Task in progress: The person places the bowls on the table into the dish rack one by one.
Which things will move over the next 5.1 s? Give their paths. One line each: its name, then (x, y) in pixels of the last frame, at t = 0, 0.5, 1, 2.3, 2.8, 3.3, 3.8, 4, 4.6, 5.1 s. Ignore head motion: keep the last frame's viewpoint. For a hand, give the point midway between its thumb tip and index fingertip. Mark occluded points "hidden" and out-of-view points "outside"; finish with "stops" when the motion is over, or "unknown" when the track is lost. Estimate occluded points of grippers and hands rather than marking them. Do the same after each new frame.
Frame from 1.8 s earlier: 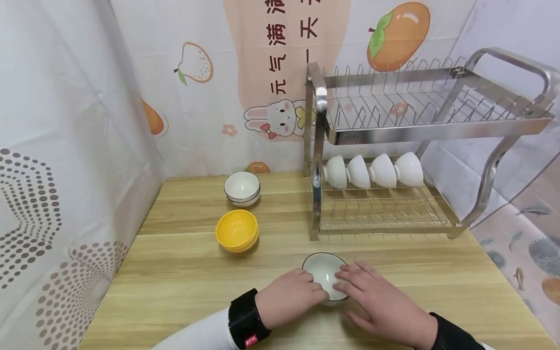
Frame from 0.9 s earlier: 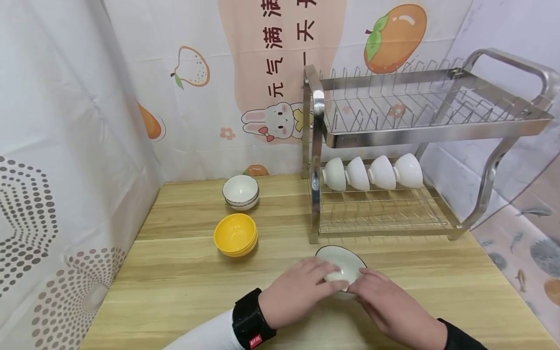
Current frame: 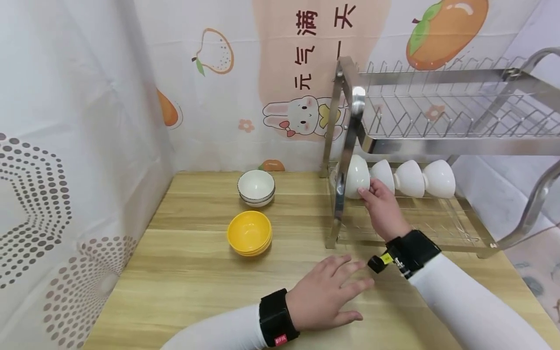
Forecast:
pale green-white bowl with dark rim: (355, 177) (340, 172) (340, 174) (343, 176) (343, 175) (349, 177) stops
left hand: (374, 303) (360, 296) (357, 295) (359, 302) (358, 301) (355, 294) (341, 285) (339, 284) (307, 267) (268, 251)
right hand: (364, 184) (353, 176) (353, 177) (356, 177) (356, 183) (365, 194) (385, 263) (396, 280) (409, 295) (415, 301)

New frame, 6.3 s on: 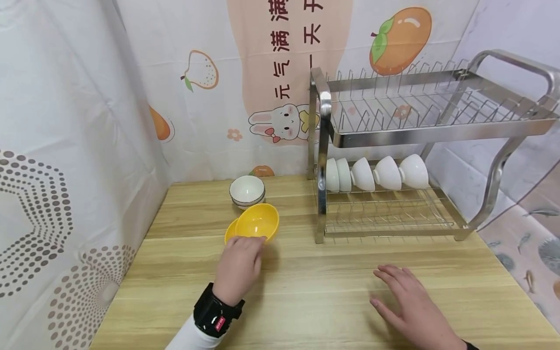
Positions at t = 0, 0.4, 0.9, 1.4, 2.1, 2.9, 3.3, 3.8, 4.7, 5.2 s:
yellow bowl: (257, 224) (321, 267) (345, 291) (348, 287) (425, 215) (430, 205) (432, 201) stops
left hand: (269, 247) (323, 297) (346, 324) (348, 318) (361, 281) (357, 278) (358, 280) (353, 278) (325, 271) (270, 246)
right hand: (378, 289) (365, 301) (362, 327) (365, 323) (441, 231) unknown

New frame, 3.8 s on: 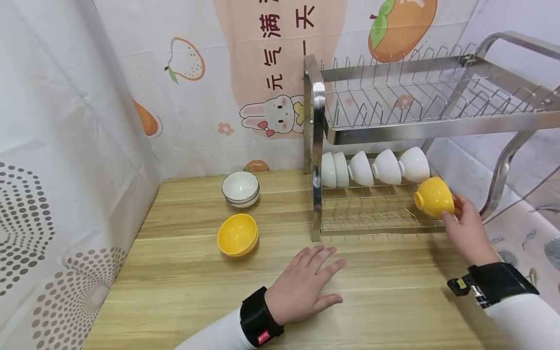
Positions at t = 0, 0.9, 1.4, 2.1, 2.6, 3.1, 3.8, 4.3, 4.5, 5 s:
yellow bowl: (237, 234) (237, 234) (237, 234) (235, 235) (233, 233) (264, 242) (339, 293) (345, 295) (346, 293) (392, 233)
left hand: (349, 282) (320, 275) (263, 247) (253, 254) (251, 253) (277, 267) (344, 329) (350, 333) (351, 327) (349, 285)
right hand: (460, 201) (378, 277) (381, 290) (383, 295) (380, 296) (373, 300) (356, 327) (366, 333) (363, 328) (404, 252)

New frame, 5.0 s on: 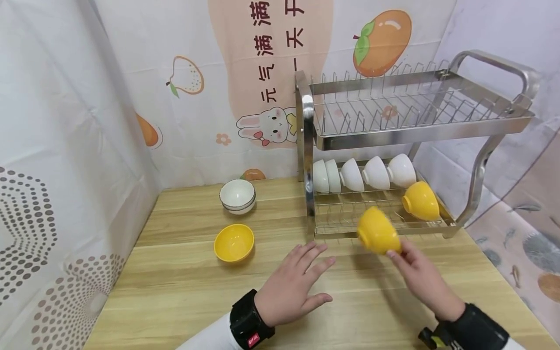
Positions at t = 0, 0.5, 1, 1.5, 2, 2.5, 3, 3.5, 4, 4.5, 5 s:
yellow bowl: (379, 230) (397, 202) (392, 201) stops
yellow bowl: (234, 243) (234, 243) (234, 243) (234, 243) (234, 243) (234, 243) (234, 243) (234, 243) (234, 239) (258, 249) (311, 276)
left hand: (340, 281) (341, 277) (339, 275) (335, 276) (329, 273) (319, 269) (303, 267) (256, 250) (250, 260) (272, 269) (319, 307)
right hand: (392, 249) (412, 206) (406, 205) (406, 209) (413, 209) (381, 252) (371, 279) (376, 286) (373, 288) (361, 291) (346, 304)

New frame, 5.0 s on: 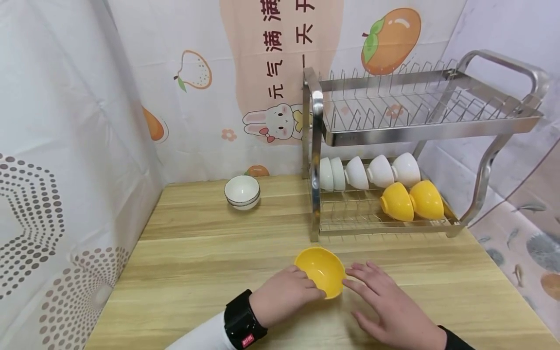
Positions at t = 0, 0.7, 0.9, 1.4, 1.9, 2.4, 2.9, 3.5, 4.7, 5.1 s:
yellow bowl: (319, 271) (337, 281) (337, 276) (360, 219) (368, 206) stops
left hand: (325, 302) (339, 315) (341, 305) (328, 272) (319, 271) (318, 273) (316, 273) (310, 266) (281, 236) (262, 211)
right hand: (353, 300) (357, 316) (358, 307) (380, 240) (386, 216) (385, 216) (384, 219) (387, 221) (362, 283) (364, 286)

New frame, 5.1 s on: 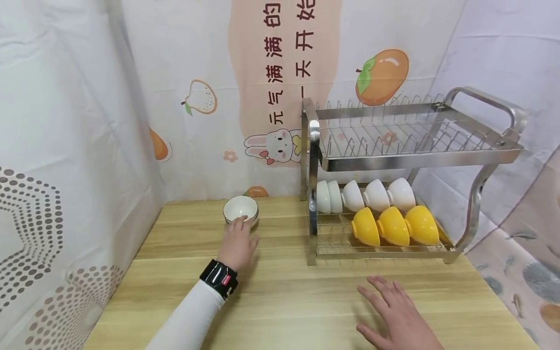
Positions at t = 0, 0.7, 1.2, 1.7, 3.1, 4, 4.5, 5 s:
white bowl with dark rim: (241, 209) (240, 209) (241, 209) (239, 207) (312, 297) (330, 279) (344, 237) (338, 224)
left hand: (260, 230) (254, 225) (252, 223) (250, 219) (312, 329) (328, 299) (324, 286) (328, 294)
right hand: (363, 310) (366, 310) (367, 310) (367, 310) (335, 326) (346, 311) (359, 250) (354, 230)

